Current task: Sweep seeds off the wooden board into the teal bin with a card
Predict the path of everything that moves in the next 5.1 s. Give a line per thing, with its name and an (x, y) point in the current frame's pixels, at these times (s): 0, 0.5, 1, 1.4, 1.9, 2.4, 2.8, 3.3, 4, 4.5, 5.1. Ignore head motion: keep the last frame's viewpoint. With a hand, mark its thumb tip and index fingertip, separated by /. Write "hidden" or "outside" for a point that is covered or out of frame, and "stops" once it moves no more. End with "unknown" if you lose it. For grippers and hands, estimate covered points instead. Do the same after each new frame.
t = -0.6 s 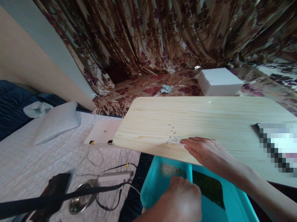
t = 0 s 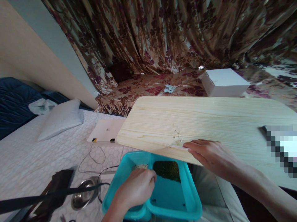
teal two-compartment bin: (152, 187) (154, 185) (154, 184) (154, 184) (153, 184) (152, 184) (150, 183) (157, 186) (198, 194) stops
white card: (180, 147) (188, 137) (186, 138) (184, 140) (184, 142) (182, 145) (181, 148) (188, 168) (194, 140) (188, 145) (184, 160)
left hand: (151, 178)/(155, 184) (152, 177)/(156, 183) (152, 176)/(156, 182) (152, 176)/(156, 182) (151, 175)/(155, 182) (151, 176)/(155, 183) (150, 176)/(154, 182) (155, 178)/(159, 183) (199, 203)/(197, 201) (197, 201)/(197, 202) (200, 201)/(198, 203)
right hand: (191, 148)/(185, 150) (197, 139)/(192, 141) (197, 139)/(191, 141) (196, 142)/(190, 142) (196, 143)/(190, 143) unknown

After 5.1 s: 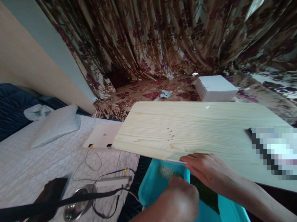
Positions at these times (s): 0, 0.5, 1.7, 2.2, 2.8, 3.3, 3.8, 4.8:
teal two-compartment bin: (189, 195) (188, 195) (158, 189) (157, 188) (157, 188) (158, 189) (159, 190) (155, 187)
white card: (176, 162) (170, 160) (183, 137) (184, 139) (185, 142) (189, 147) (188, 144) (172, 131)
scattered small seeds: (171, 134) (171, 134) (171, 135) (172, 136) (173, 141) (171, 137) (171, 137) (168, 134)
left hand: (191, 202)/(190, 204) (190, 201)/(190, 202) (157, 179)/(161, 186) (157, 179)/(160, 186) (157, 178)/(160, 186) (156, 180)/(160, 187) (158, 180)/(162, 187) (154, 178)/(158, 184)
right hand: (189, 161)/(182, 165) (181, 159)/(178, 164) (193, 137)/(188, 137) (194, 140)/(190, 141) (196, 141)/(191, 143) (201, 148)/(194, 148) (198, 147)/(192, 148) (180, 130)/(176, 130)

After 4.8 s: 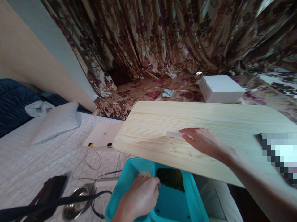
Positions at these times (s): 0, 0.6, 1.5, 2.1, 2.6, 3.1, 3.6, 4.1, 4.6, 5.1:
teal two-compartment bin: (156, 194) (157, 194) (155, 193) (155, 194) (155, 193) (155, 193) (155, 195) (154, 194) (148, 192) (147, 192)
white card: (175, 134) (181, 136) (181, 141) (178, 139) (178, 142) (186, 146) (182, 146) (182, 151) (174, 143) (169, 146)
scattered small seeds: (172, 138) (172, 139) (171, 145) (171, 146) (170, 147) (170, 148) (171, 149) (166, 146) (166, 147) (162, 149)
left hand: (155, 185)/(160, 191) (156, 184)/(160, 190) (155, 184)/(159, 190) (155, 184)/(159, 190) (155, 183)/(159, 190) (155, 183)/(159, 189) (155, 184)/(159, 191) (153, 184)/(158, 189) (149, 182)/(153, 188) (147, 181)/(152, 187)
right hand: (185, 134)/(180, 134) (190, 136)/(186, 136) (190, 141)/(186, 141) (189, 138)/(183, 138) (189, 141)/(185, 143) (197, 146)/(191, 145) (194, 147)/(187, 147) (193, 154)/(187, 154) (181, 144)/(178, 146) (177, 148)/(174, 150)

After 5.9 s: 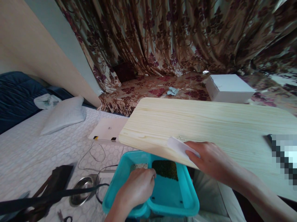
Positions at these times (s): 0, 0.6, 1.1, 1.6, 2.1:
white card: (179, 147) (180, 140) (178, 136) (176, 140) (168, 147)
right hand: (189, 149)/(186, 153) (188, 143)/(185, 144) (185, 138)/(183, 140) (184, 143)/(182, 145) (177, 149)/(173, 151)

